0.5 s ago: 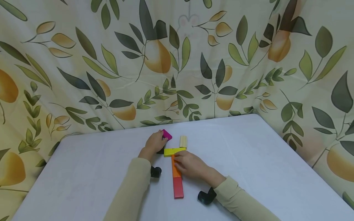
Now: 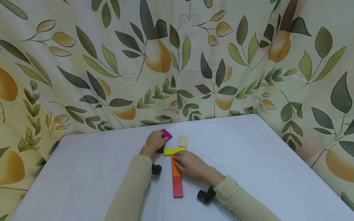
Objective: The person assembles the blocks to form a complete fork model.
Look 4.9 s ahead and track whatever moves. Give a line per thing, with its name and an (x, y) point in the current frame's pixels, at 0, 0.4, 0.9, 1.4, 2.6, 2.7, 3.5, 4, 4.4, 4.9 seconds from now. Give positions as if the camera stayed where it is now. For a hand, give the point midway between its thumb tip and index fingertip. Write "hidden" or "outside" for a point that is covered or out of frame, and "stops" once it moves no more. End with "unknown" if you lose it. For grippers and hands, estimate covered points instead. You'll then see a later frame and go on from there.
magenta block: (166, 134) (167, 134) (168, 135) (171, 136) (172, 137) (172, 137) (172, 138) (173, 139) stops
left hand: (172, 137) (173, 138) (174, 137) (176, 138) (177, 137) (177, 137) (178, 138) (179, 139) stops

